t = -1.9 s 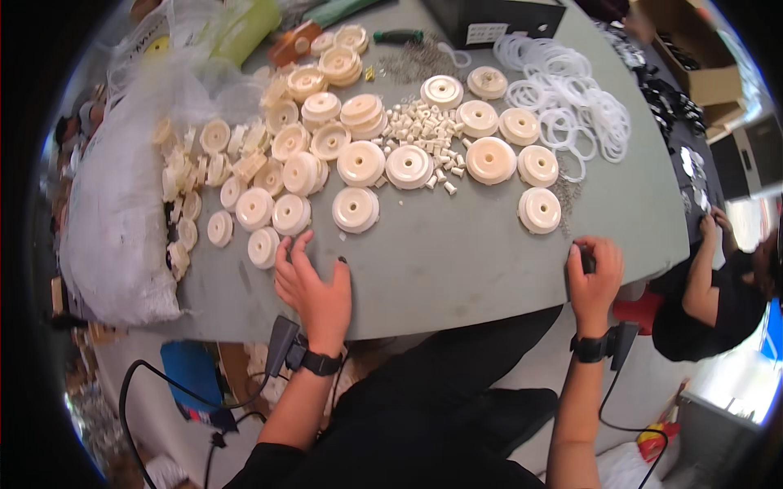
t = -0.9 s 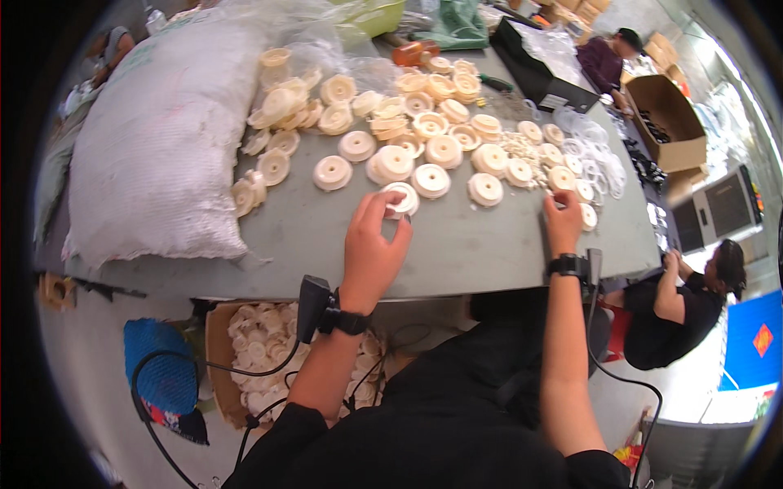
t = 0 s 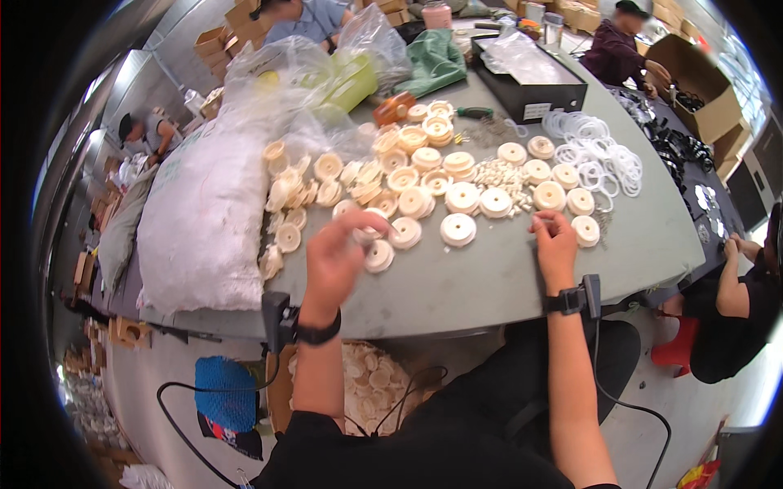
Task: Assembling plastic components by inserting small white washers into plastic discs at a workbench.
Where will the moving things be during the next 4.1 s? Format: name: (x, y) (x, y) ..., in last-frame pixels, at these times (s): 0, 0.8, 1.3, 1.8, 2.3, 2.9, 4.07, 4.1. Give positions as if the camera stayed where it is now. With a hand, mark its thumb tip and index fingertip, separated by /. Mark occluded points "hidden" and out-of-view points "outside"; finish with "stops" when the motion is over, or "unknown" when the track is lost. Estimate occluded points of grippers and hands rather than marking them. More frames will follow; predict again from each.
cream plastic disc: (462, 196) (462, 196) (462, 196) (462, 196) (462, 196) (462, 196) (502, 212) (505, 220)
small cream plastic pin: (536, 216) hidden hidden hidden hidden hidden (541, 247) (542, 247)
left hand: (349, 259)/(359, 246) (264, 379)/(264, 363) (304, 328)/(284, 340) (336, 316)/(353, 304) (517, 246)/(517, 239) (514, 237)/(517, 231) (483, 201)/(501, 188) (484, 205)/(506, 196)
right hand: (531, 218)/(531, 216) (504, 162)/(507, 159) (497, 154)/(499, 150) (510, 166)/(510, 170) (526, 245)/(526, 242) (538, 245)/(532, 235) (544, 257)/(541, 247) (546, 257)/(544, 247)

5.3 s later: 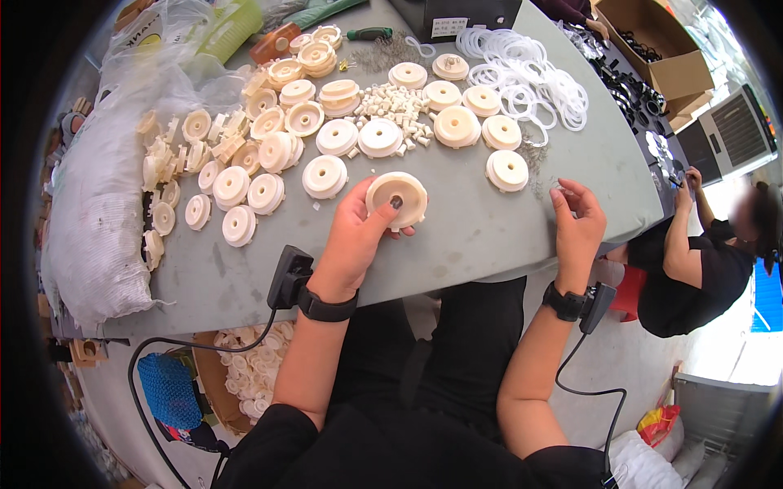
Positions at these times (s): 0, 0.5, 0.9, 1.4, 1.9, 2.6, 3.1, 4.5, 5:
cream plastic disc: (396, 200) (422, 204) (413, 201) (418, 202) (420, 199) (425, 197) (445, 203) (431, 206) (421, 234)
small metal spring: (558, 186) (424, 211) (421, 207) (419, 219) hidden hidden hidden hidden hidden
left hand: (396, 200)/(401, 186) (417, 211)/(425, 187) (413, 203)/(418, 188) (412, 205)/(421, 186) (424, 214)/(428, 187) (430, 219)/(428, 189) (452, 223)/(448, 188) (437, 220)/(437, 194) (420, 246)/(421, 225)
right hand: (552, 193)/(558, 185) (437, 225)/(438, 206) (439, 225)/(433, 202) (438, 225)/(423, 212) (439, 221)/(434, 207) (443, 216)/(442, 203) (469, 213)/(468, 206) (444, 218)/(453, 200) (432, 248)/(439, 228)

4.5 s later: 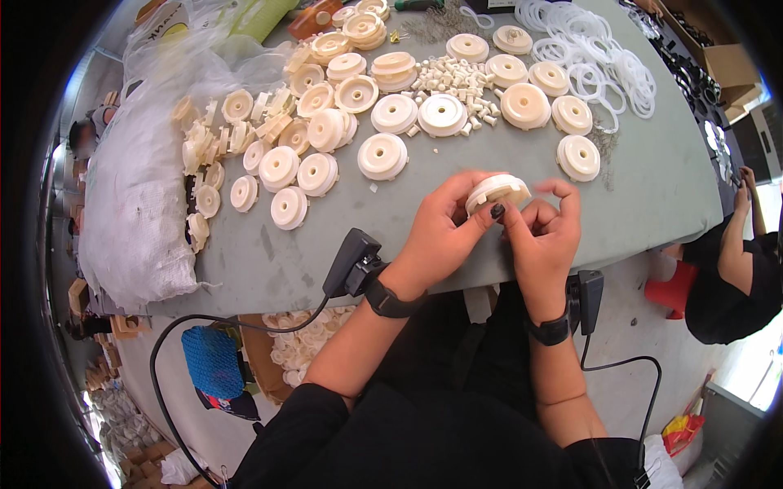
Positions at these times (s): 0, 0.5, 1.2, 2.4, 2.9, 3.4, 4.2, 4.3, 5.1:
cream plastic disc: (497, 193) (485, 226) (411, 221) (377, 346) (367, 356) (353, 284) (244, 269) (240, 269) (230, 268)
cream plastic disc: (289, 208) (289, 208) (289, 208) (289, 208) (289, 208) (289, 208) (289, 208) (289, 208) (341, 196)
small cream plastic pin: hidden hidden hidden (406, 325) (393, 338) hidden hidden hidden hidden
small white washer: hidden (465, 185) (465, 185) (402, 331) (399, 340) hidden hidden hidden hidden
left hand: (503, 211)/(503, 180) (484, 238)/(486, 214) (414, 224)/(415, 193) (381, 333)/(373, 308) (358, 342)/(348, 322) (353, 296)/(349, 244) (254, 276)/(239, 261) (246, 276)/(231, 262) (299, 201)/(345, 184)
right hand: (509, 206)/(520, 187) (497, 240)/(505, 218) (487, 180)/(489, 169) (423, 328)/(424, 309) (413, 343)/(416, 328) (505, 225)/(510, 217) (518, 195)/(519, 191) (517, 194)/(518, 190) (513, 138)/(516, 122)

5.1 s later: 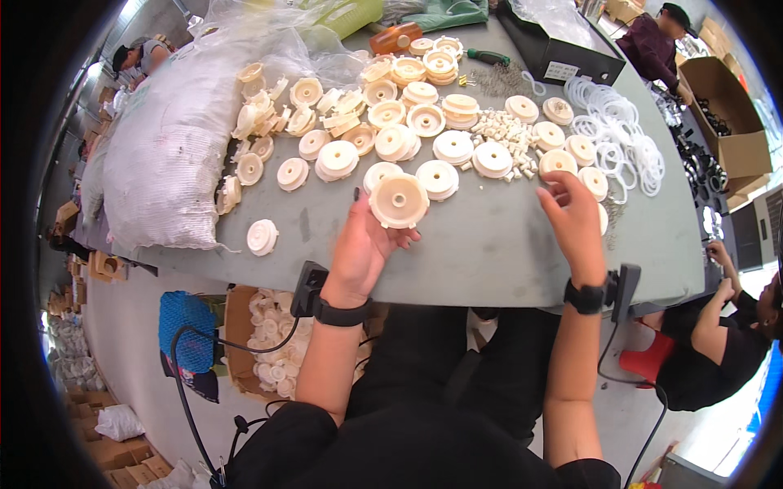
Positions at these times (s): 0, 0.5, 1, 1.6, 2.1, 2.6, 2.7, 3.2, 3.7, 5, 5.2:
cream plastic disc: (399, 200) (426, 226) (427, 238) (432, 234) (431, 233) (458, 235) (457, 234) (459, 236) (452, 235) stops
small cream plastic pin: hidden (527, 177) (515, 211) (508, 209) (508, 209) (508, 209) (508, 209) (508, 209) (501, 213) (455, 246) (455, 245)
small metal spring: hidden hidden hidden (620, 202) (562, 220) (459, 250) (457, 250) (462, 246) (452, 237) stops
left hand: (364, 192)/(404, 191) (429, 221)/(428, 205) (429, 237)/(432, 222) (438, 234)/(439, 213) (435, 233)/(436, 211) (451, 245)/(455, 213) (452, 242)/(454, 213) (456, 248)/(455, 219) (451, 242)/(448, 214) stops
right hand: (546, 191)/(552, 178) (535, 188)/(539, 179) (524, 220)/(526, 208) (624, 203)/(628, 202) (646, 208)/(644, 203) (469, 258)/(468, 248) (468, 258)/(466, 248) (471, 253)/(471, 245) (508, 222)/(508, 206) (459, 257)/(466, 247) (464, 254)/(464, 245)

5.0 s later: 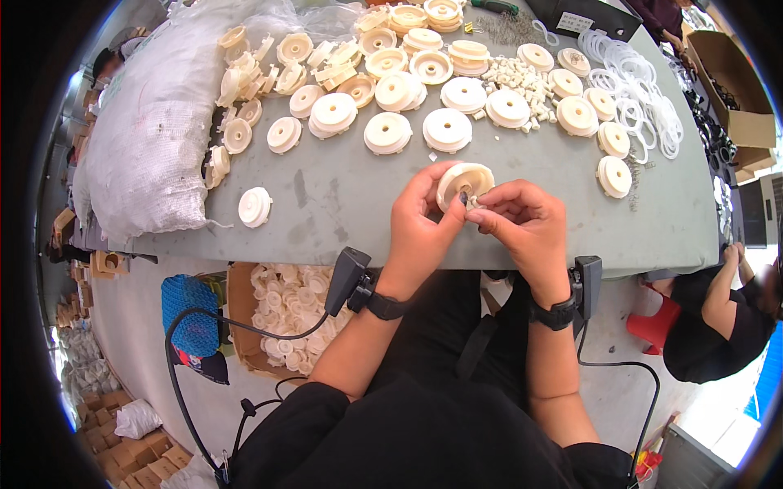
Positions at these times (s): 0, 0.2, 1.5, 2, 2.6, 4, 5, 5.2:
cream plastic disc: (465, 186) (467, 187) (487, 213) (467, 205) (447, 200) (428, 357) (292, 211) (266, 223)
small cream plastic pin: (472, 203) (472, 203) hidden hidden hidden (458, 332) hidden hidden
left hand: (466, 196)/(458, 165) (463, 197)/(459, 166) (495, 222)/(498, 194) (466, 200)/(465, 183) (445, 204)/(447, 177) (425, 351)/(424, 328) (334, 238)/(309, 201) (285, 218)/(246, 194)
right hand: (475, 215)/(482, 204) (481, 212)/(480, 201) (495, 228)/(509, 212) (553, 206)/(557, 181) (513, 57)/(513, 52) (450, 354)/(475, 336) (558, 205)/(559, 197) (570, 197)/(571, 191)

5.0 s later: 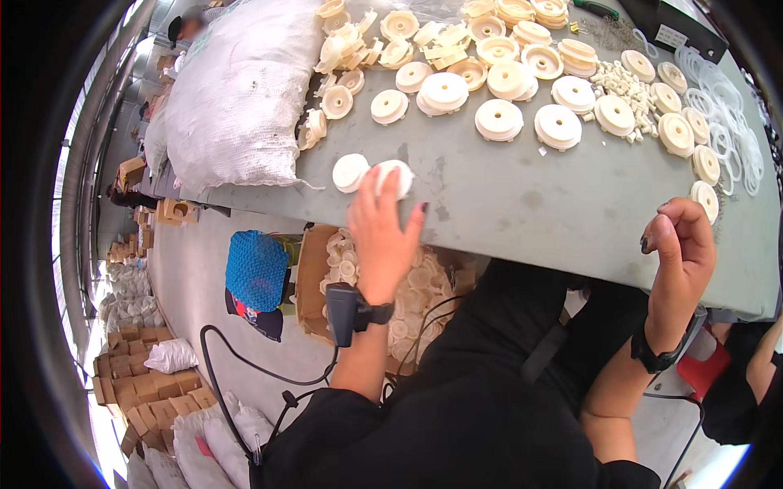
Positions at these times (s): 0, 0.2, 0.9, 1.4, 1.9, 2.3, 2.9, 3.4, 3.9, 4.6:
cream plastic disc: (393, 178) (362, 187) hidden hidden hidden hidden hidden hidden hidden hidden
cream plastic disc: (498, 120) (498, 120) (498, 120) (511, 154) (568, 201) (571, 203) (573, 204) (575, 194) (574, 203) (571, 196)
cream plastic disc: (614, 115) (614, 115) (614, 115) (614, 115) (614, 115) (639, 127) (648, 133) stops
left hand: (432, 212)/(412, 171) (382, 185)/(345, 155) (389, 189)/(378, 173) (512, 171)/(507, 140) (564, 232)/(571, 194) (565, 234)/(571, 196) (566, 234)/(573, 198) (568, 224)/(575, 188) (567, 185)/(562, 184) (568, 194)/(553, 165)
right hand: (660, 219)/(661, 212) (671, 213)/(672, 207) (679, 212)/(678, 205) (668, 207)/(670, 201) (641, 155)/(646, 137) (625, 107)/(624, 91) (620, 84)/(619, 78) (610, 85)/(616, 83) (692, 176)/(686, 165) (683, 206)/(684, 207)

